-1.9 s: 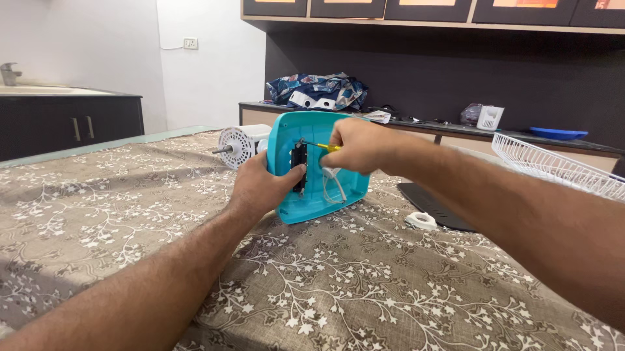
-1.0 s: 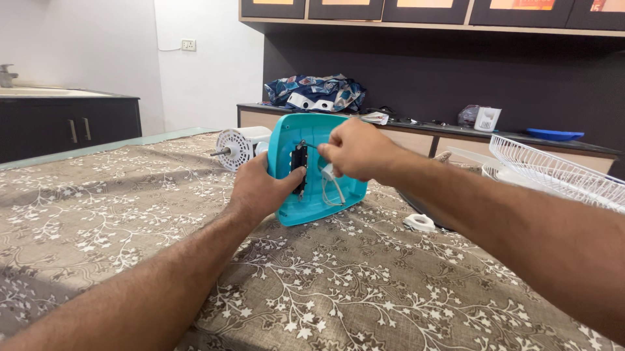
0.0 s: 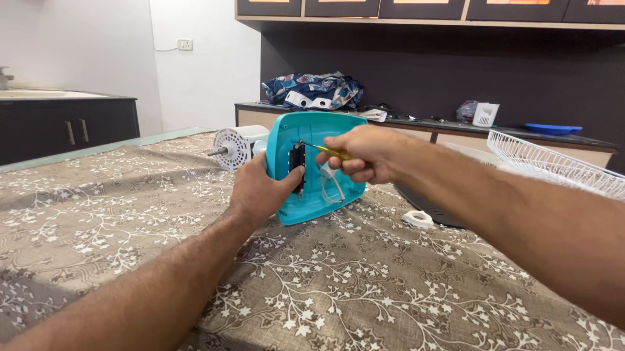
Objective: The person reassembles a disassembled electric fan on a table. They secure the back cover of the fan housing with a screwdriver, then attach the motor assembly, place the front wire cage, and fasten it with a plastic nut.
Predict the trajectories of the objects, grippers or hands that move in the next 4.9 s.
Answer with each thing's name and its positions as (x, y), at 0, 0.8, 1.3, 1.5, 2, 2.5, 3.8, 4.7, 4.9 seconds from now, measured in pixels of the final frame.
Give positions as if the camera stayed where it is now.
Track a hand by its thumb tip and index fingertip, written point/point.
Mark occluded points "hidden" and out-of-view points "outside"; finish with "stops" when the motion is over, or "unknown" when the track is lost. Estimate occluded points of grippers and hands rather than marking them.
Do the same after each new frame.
yellow-handled screwdriver: (330, 151) (424, 207) (424, 212) (422, 215) (413, 182) (323, 175) (314, 185) (321, 177) (325, 195)
left hand: (302, 173)/(287, 167) (296, 175)/(284, 167) (295, 175)/(285, 168) (295, 175)/(285, 168) (296, 174)/(286, 167) (296, 188)/(285, 167) stops
right hand: (328, 138)/(322, 161) (422, 221)/(414, 218) (419, 227)/(415, 222) (424, 228)/(422, 227) (402, 187)/(403, 200) (307, 196)/(310, 196) (305, 194)/(312, 203) (328, 183)/(332, 189) (333, 200)/(339, 204)

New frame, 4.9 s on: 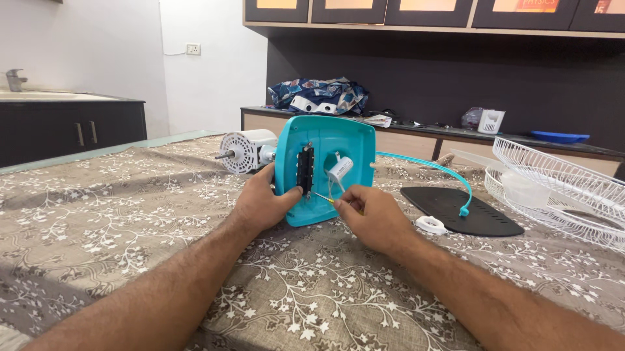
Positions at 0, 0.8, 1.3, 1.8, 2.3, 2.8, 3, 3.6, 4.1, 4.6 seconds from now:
right hand: (337, 205)/(343, 210) (332, 207)/(340, 210) (333, 207)/(342, 202) (333, 204)/(343, 213) (335, 200)/(347, 214) (325, 216)/(339, 218) (331, 208)/(344, 229) (325, 217)/(338, 216) (327, 212)/(337, 211) (326, 207)/(339, 212)

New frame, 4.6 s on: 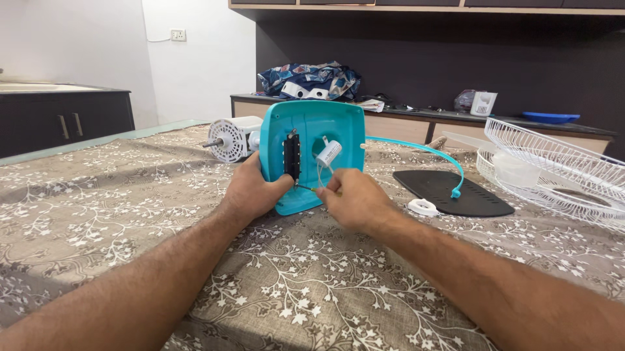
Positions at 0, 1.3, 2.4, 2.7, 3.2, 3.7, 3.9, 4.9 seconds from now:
yellow-handled screwdriver: (311, 189) (312, 190) (320, 190) (315, 192) (334, 189) (327, 137) stops
left hand: (289, 179)/(278, 165) (294, 177)/(281, 162) (296, 177)/(284, 165) (296, 179)/(287, 167) (304, 169)/(278, 158) (307, 145)/(280, 138) stops
right hand: (320, 192)/(333, 198) (320, 189)/(323, 209) (318, 197)/(330, 199) (315, 198)/(325, 206) (333, 201)/(340, 207) (336, 142)/(341, 146) (335, 141)/(340, 144) (330, 141)/(344, 139)

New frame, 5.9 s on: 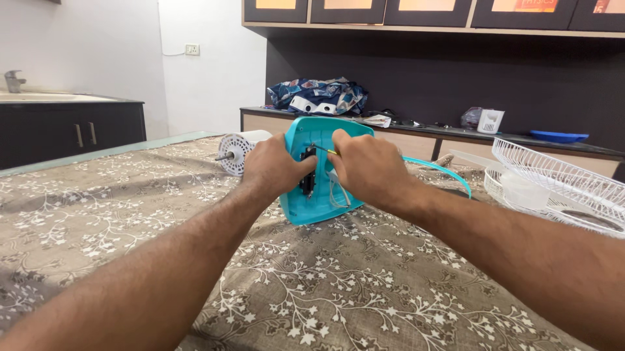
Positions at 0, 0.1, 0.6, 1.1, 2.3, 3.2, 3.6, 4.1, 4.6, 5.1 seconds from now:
teal fan base with white motor: (325, 171) (326, 171) (324, 173) (324, 169) (322, 168) (322, 167) (322, 167) (319, 165) (304, 164) (278, 160)
yellow-handled screwdriver: (329, 151) (326, 149) (321, 153) (376, 199) (477, 202) (489, 222) (462, 211) (462, 208) (437, 139) (392, 128)
black vented base cover: (454, 192) (454, 192) (454, 192) (454, 192) (450, 210) (445, 191) (421, 160) (440, 129) (362, 161) (327, 168)
left hand: (316, 161)/(291, 155) (316, 162)/(292, 154) (313, 164)/(292, 158) (309, 197)/(298, 178) (303, 187)/(293, 179) (304, 186)/(295, 178) (303, 187)/(293, 179) (299, 180)/(293, 175) (275, 149)/(278, 167) (300, 169)/(279, 160)
right hand: (331, 158)/(346, 156) (331, 154)/(343, 154) (327, 148)/(332, 164) (381, 204)/(383, 215) (460, 217)/(475, 207) (484, 183)/(483, 189) (457, 175)/(452, 179) (446, 178)/(449, 180) (406, 146)/(402, 145) (366, 136)/(386, 120)

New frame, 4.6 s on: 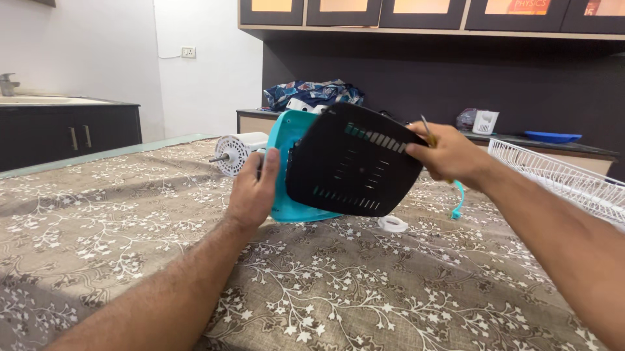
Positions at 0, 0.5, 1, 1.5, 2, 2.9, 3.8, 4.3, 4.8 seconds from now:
teal fan base with white motor: (303, 166) (278, 161) (276, 160) (310, 176) (310, 176) (271, 154) (270, 151) (306, 166) (306, 166)
yellow-handled screwdriver: (432, 140) (388, 129) (403, 164) (433, 92) (411, 202) (385, 193) (393, 189) (436, 138) (411, 183)
black vented base cover: (355, 161) (326, 168) (335, 172) (358, 139) (343, 107) (325, 166) (328, 168) (369, 138) (377, 133)
left hand: (274, 151)/(277, 168) (298, 170)/(278, 162) (292, 159)/(275, 157) (356, 150)/(338, 124) (326, 138)/(317, 138) (299, 175)/(264, 143) (298, 170)/(260, 131) (347, 148)/(342, 151) (351, 176)/(352, 161)
right hand: (402, 147)/(398, 146) (363, 138)/(382, 122) (380, 144)/(381, 149) (405, 82)/(398, 83) (387, 143)/(383, 169) (367, 158)/(377, 172) (376, 161)/(375, 167) (412, 123)/(412, 132) (406, 136)/(402, 157)

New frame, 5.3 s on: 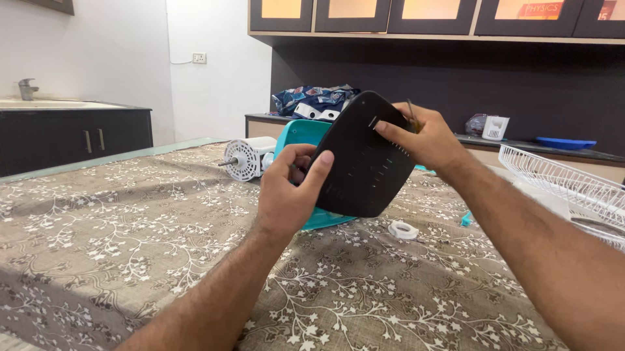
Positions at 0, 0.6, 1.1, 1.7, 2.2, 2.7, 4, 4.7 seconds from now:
teal fan base with white motor: (308, 161) (308, 161) (282, 150) (294, 120) (289, 122) (286, 133) (282, 155) (287, 153)
yellow-handled screwdriver: (414, 121) (417, 204) (396, 197) (385, 208) (383, 176) (384, 179) (378, 190) (391, 187)
black vented base cover: (363, 156) (357, 177) (338, 176) (338, 171) (332, 173) stops
left hand: (328, 155)/(319, 153) (324, 187)/(310, 192) (301, 175)/(268, 148) (302, 159)/(286, 118) (297, 166)/(281, 126) (309, 175)/(271, 130) (310, 200)/(276, 165) (315, 187)/(273, 142)
right hand: (378, 127)/(380, 120) (391, 170)/(395, 173) (380, 161)/(380, 166) (379, 162)/(381, 168) (369, 166)/(384, 165) (362, 174)/(377, 167) (360, 187)/(366, 201) (370, 186)/(375, 173)

